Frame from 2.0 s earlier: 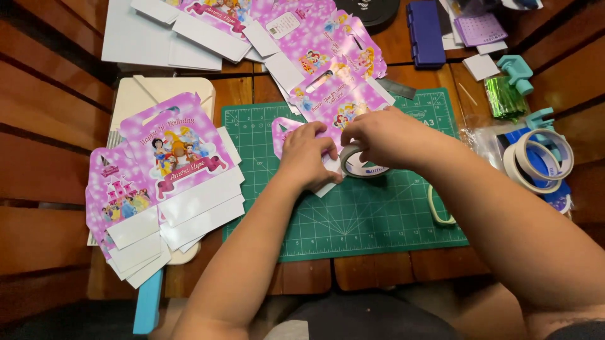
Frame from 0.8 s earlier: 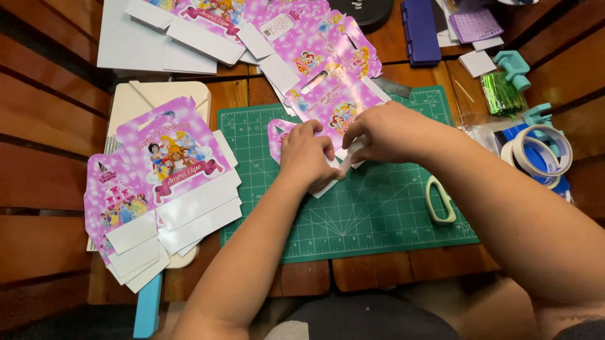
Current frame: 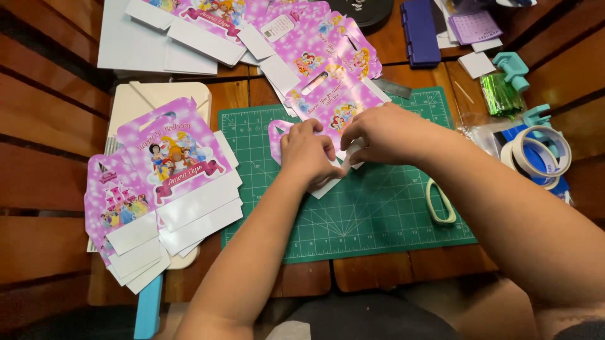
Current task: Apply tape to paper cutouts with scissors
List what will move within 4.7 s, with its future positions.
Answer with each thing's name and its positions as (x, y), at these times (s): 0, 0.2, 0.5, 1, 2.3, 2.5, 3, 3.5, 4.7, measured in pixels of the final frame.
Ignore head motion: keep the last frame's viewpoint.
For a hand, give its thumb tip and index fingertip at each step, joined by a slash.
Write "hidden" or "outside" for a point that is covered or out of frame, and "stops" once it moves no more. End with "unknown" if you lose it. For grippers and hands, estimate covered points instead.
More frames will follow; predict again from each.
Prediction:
wide white tape roll: (356, 153) (355, 153) (347, 151) (349, 150) (336, 146) (334, 146) (335, 145) (335, 145) (291, 129)
scissors with light green handles: (438, 189) (438, 189) (438, 189) (438, 189) (427, 218) (387, 215) (375, 203) (374, 201) (426, 178)
left hand: (344, 175)/(332, 161) (342, 175)/(332, 161) (350, 181)/(339, 147) (337, 175)/(336, 162) (328, 174)/(322, 168) (326, 173)/(320, 166) (326, 175)/(320, 166) (326, 174)/(320, 166) (298, 158)/(293, 150)
right hand: (352, 161)/(349, 152) (350, 162)/(348, 151) (347, 163)/(343, 148) (372, 164)/(374, 126) (423, 244)/(427, 209) (382, 242)/(387, 210) (372, 223)/(375, 201) (370, 220)/(372, 198) (415, 201)/(434, 173)

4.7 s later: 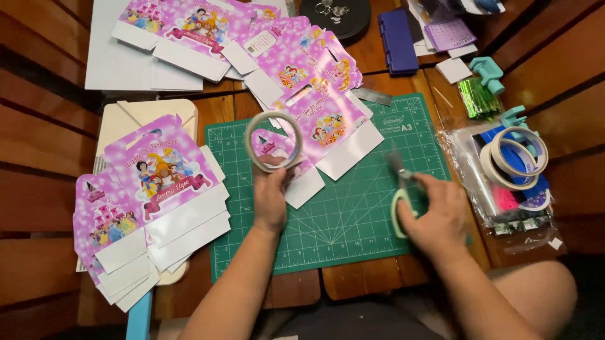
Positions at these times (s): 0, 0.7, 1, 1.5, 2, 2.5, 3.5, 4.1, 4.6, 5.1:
wide white tape roll: (274, 141) (254, 141) (256, 142) (319, 161) (337, 172) (435, 127) (427, 131) stops
narrow white tape roll: (520, 152) (520, 152) (520, 152) (520, 152) (520, 152) (520, 152) (520, 153) (550, 159) (446, 179) (384, 167)
scissors with light green handles: (405, 184) (424, 184) stops
pink princess box cutout with white back: (314, 138) (314, 138) (314, 138) (314, 138) (314, 138) (311, 139) (275, 152) (300, 200) (300, 174) (296, 175)
left hand: (282, 169)/(277, 162) (265, 165)/(263, 161) (266, 167)/(264, 162) (307, 186)/(317, 180) (322, 191)/(336, 194) (306, 159)/(284, 139) (248, 201)/(259, 177) (315, 125)/(320, 123) (344, 116)/(350, 100) (385, 184)/(375, 145)
right hand: (400, 206)/(416, 178) (307, 220)/(306, 190) (320, 204)/(323, 176) (316, 206)/(326, 175) (355, 172)/(349, 182) (409, 140)/(420, 146) (515, 179)/(514, 168) (554, 173)/(557, 166) (453, 195)/(449, 179) (390, 194)/(388, 158)

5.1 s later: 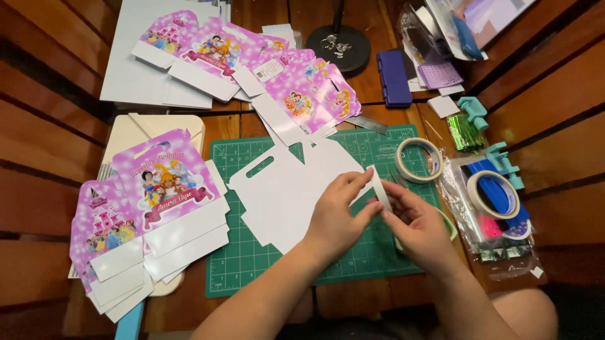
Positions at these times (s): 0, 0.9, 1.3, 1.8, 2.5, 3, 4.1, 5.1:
narrow white tape roll: (380, 190) (377, 182) (381, 181) (379, 184) (379, 183) (380, 181) (391, 185) (327, 251)
left hand: (381, 205)/(372, 169) (367, 201)/(362, 183) (366, 197)/(363, 189) (360, 199)/(355, 195) (358, 197)/(355, 193) (364, 199)/(358, 187) (321, 199)/(316, 185) (289, 244)/(282, 242)
right hand: (384, 216)/(383, 182) (373, 209)/(374, 189) (368, 205)/(368, 188) (370, 209)/(368, 195) (367, 207)/(366, 192) (366, 204)/(366, 189) (386, 197)/(387, 188) (300, 246)/(306, 241)

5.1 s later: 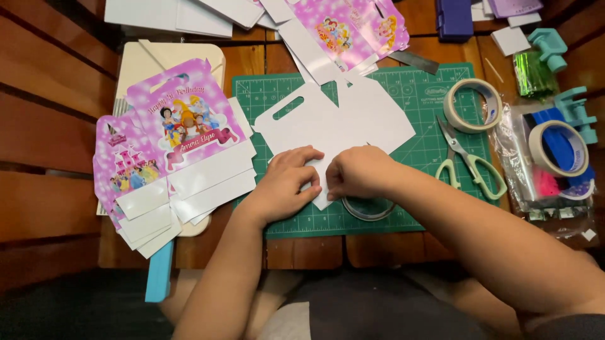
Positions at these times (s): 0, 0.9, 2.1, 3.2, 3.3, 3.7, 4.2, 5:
narrow white tape roll: (368, 201) (368, 203) hidden (417, 148) stops
left hand: (320, 192)/(313, 190) (323, 209)/(311, 194) (322, 211)/(314, 191) (323, 211)/(315, 191) (323, 211)/(315, 191) (323, 211)/(316, 192) (353, 186)/(344, 165) (357, 185)/(346, 164)
right hand: (332, 195)/(338, 190) (333, 196)/(339, 191) (365, 172)/(381, 164) (363, 168)/(376, 160) (364, 167)/(376, 160) (365, 167)/(378, 161) (361, 167)/(373, 160) (361, 161)/(373, 158)

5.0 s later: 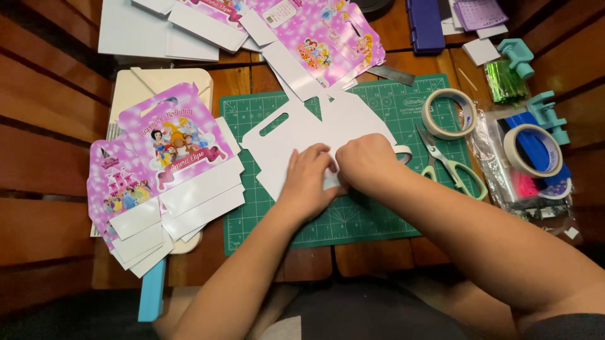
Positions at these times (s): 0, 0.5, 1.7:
narrow white tape roll: (397, 156) (412, 149) (392, 159)
left hand: (342, 195)/(329, 176) (346, 192)/(337, 176) (355, 180)/(340, 175)
right hand: (345, 172)/(356, 168) (356, 171)/(366, 160) (357, 141)/(377, 140)

